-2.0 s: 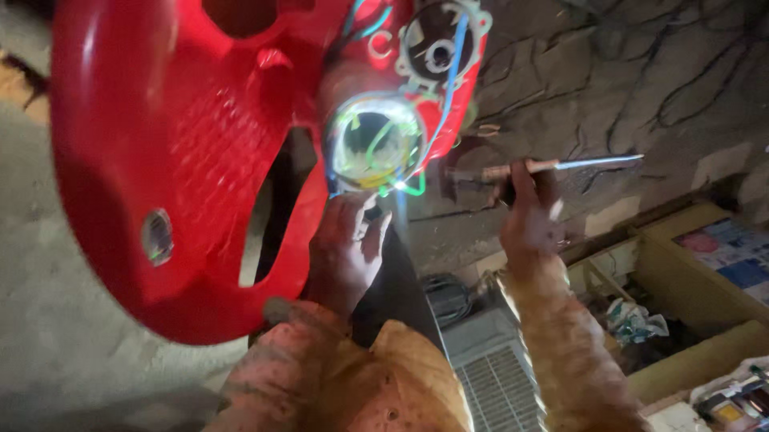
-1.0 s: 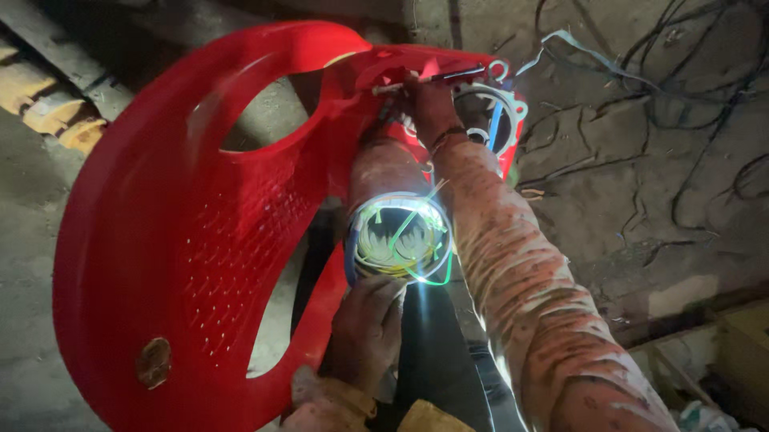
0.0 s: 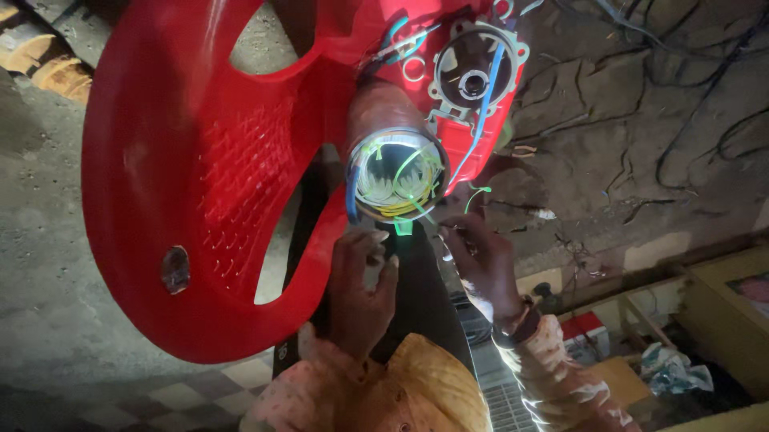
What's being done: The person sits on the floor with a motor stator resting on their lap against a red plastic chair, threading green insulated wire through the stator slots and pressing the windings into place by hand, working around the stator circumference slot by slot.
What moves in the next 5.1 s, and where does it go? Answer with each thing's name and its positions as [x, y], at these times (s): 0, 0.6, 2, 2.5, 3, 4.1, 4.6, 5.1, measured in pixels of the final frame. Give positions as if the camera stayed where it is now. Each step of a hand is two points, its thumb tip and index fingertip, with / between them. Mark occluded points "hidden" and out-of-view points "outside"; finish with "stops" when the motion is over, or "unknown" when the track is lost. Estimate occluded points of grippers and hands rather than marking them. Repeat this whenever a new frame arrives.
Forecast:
green binding strand: [418, 214] [413, 223] [402, 221] [387, 244] [405, 272] [438, 302] [420, 299] [419, 300]
left hand: [392, 257]/[379, 231] [393, 227]/[400, 223] [378, 242]/[386, 238] [393, 228]/[390, 218] [373, 218]/[373, 204] [398, 184]/[401, 179] [372, 190]/[371, 189] [373, 192]/[376, 192]
right hand: [446, 236]/[444, 232] [427, 237]/[426, 230] [426, 234]/[424, 224] [435, 230]/[430, 234] [391, 302]/[384, 279] [438, 305]/[437, 305] [420, 314]/[427, 317] [419, 312]/[427, 316]

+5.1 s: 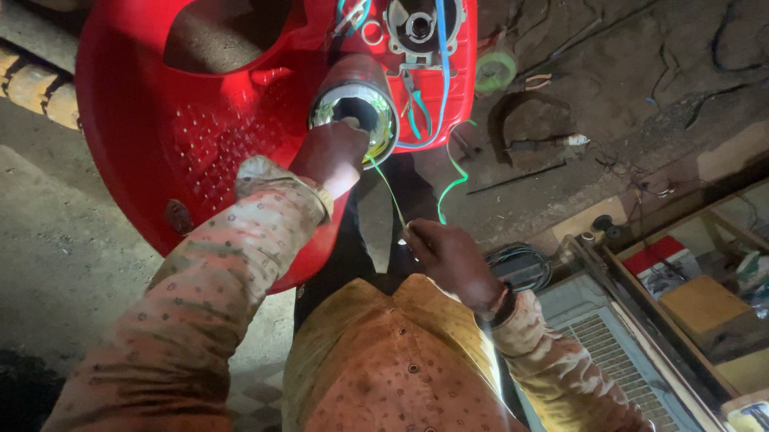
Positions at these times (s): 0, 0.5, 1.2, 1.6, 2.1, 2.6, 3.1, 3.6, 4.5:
green binding strand: [411, 230] [383, 208] [401, 235] [402, 245] [403, 270] [365, 157] [382, 161] [396, 248] [389, 176]
left hand: [354, 148]/[358, 148] [361, 116]/[357, 115] [374, 116]/[368, 116] [373, 120]/[365, 121] [367, 135]/[360, 133] [357, 151]/[353, 141] [347, 134]/[342, 132] [358, 128]/[350, 122] [352, 173]/[358, 177]
right hand: [403, 236]/[415, 240] [377, 215]/[385, 218] [393, 250]/[400, 267] [402, 259]/[403, 270] [409, 295]/[416, 291] [344, 159]/[348, 167] [358, 143]/[360, 167] [391, 257]/[395, 272] [395, 97]/[406, 74]

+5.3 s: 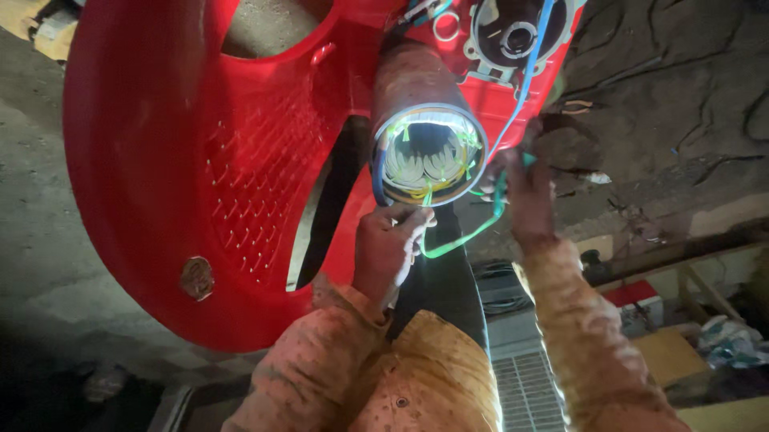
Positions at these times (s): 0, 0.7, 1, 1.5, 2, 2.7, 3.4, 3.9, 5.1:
green binding strand: [445, 250] [433, 255] [436, 263] [437, 261] [450, 217] [435, 249] [415, 272] [411, 271] [393, 225]
teal-handled cutting pliers: [505, 186] [451, 253] [443, 251] [436, 246] [428, 243] [482, 237] hidden hidden hidden
left hand: [428, 211]/[430, 222] [410, 231]/[415, 212] [406, 240]/[412, 222] [406, 237]/[410, 224] [409, 222]/[413, 207] [410, 290]/[414, 277] [405, 283]/[401, 275] [404, 278]/[394, 277] [394, 243]/[383, 230]
right hand: [504, 151]/[504, 150] [444, 258]/[438, 247] [433, 254]/[423, 248] [422, 250]/[409, 246] [407, 234]/[412, 253] [472, 212]/[466, 213] [494, 158]/[509, 144] [441, 189]/[435, 181] [429, 214]/[422, 198]

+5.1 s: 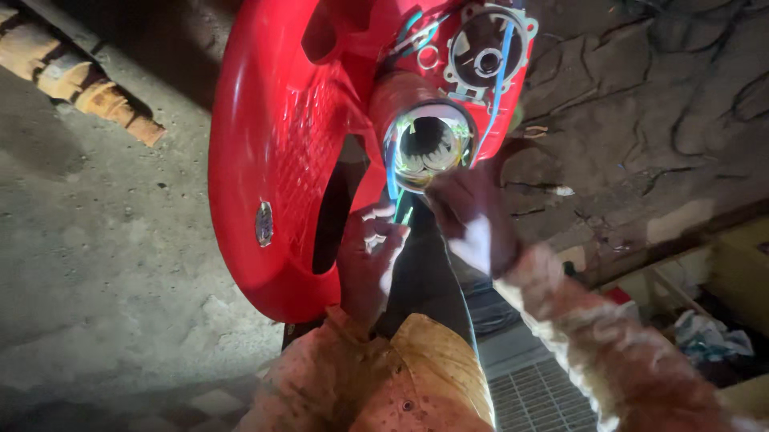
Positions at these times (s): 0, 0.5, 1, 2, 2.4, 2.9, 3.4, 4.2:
green binding strand: [405, 216] [434, 237] [496, 181] [498, 89] [484, 76] [458, 155] [440, 138] [463, 232]
left hand: [407, 232]/[396, 221] [418, 239]/[407, 226] [455, 112]/[471, 67] [413, 131]/[443, 81] [419, 126]/[454, 71] [415, 174]/[433, 145] [393, 178]/[398, 180] [409, 268]/[411, 258]
right hand: [434, 206]/[429, 191] [449, 250]/[444, 241] [441, 161]/[465, 132] [417, 112]/[435, 91] [412, 116]/[425, 97] [451, 159]/[463, 138] [438, 189]/[439, 180] [425, 293]/[417, 281]

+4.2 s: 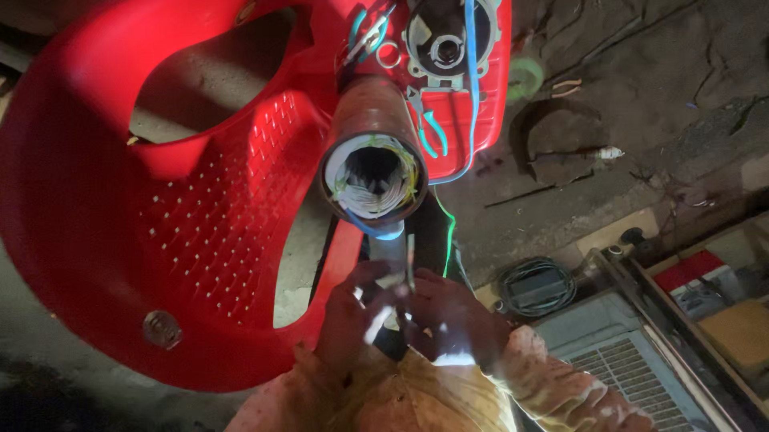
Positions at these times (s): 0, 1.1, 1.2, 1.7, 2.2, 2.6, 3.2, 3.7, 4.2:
green binding strand: [447, 246] [356, 238] [359, 242] hidden hidden hidden hidden [340, 223] [341, 224]
flat blue lead cable: [475, 113] [490, 171] [503, 171] [530, 173] [495, 160] [485, 162] [483, 152] [487, 155] [482, 111]
left hand: [395, 291]/[398, 279] [358, 188]/[344, 176] [364, 189]/[348, 170] [373, 182]/[345, 173] [365, 168]/[333, 154] [377, 155]/[353, 114] [364, 150]/[332, 118] [368, 256]/[377, 236] [398, 237]/[390, 232]
right hand: [406, 323]/[392, 313] [407, 238]/[412, 229] [413, 231]/[412, 221] [426, 201]/[432, 195] [411, 208]/[446, 197] [404, 221]/[426, 197] [421, 219]/[437, 199] [443, 210]/[433, 199] [460, 204]/[430, 172]

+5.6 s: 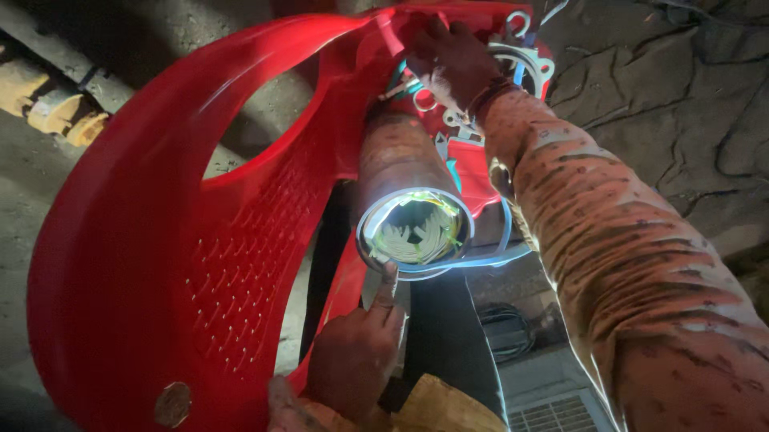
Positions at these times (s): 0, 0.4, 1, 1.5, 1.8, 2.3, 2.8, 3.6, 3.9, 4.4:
thin metal pick tool with tan wrapped end: hidden hidden [548, 367] [510, 330] [519, 302] [477, 236] [480, 220] [488, 264] [495, 294] [480, 207]
flat blue lead cable: [507, 230] [507, 230] [507, 230] [507, 230] [507, 230] [430, 249] [480, 213] [470, 264] stops
left hand: [387, 323]/[389, 305] [373, 332]/[392, 292] [387, 268]/[393, 268] [403, 251]/[405, 246] [410, 256]/[408, 249] [420, 263]/[417, 254] [418, 252]/[411, 245] [408, 247]/[405, 232] [409, 248]/[409, 237] [407, 250]/[409, 251]

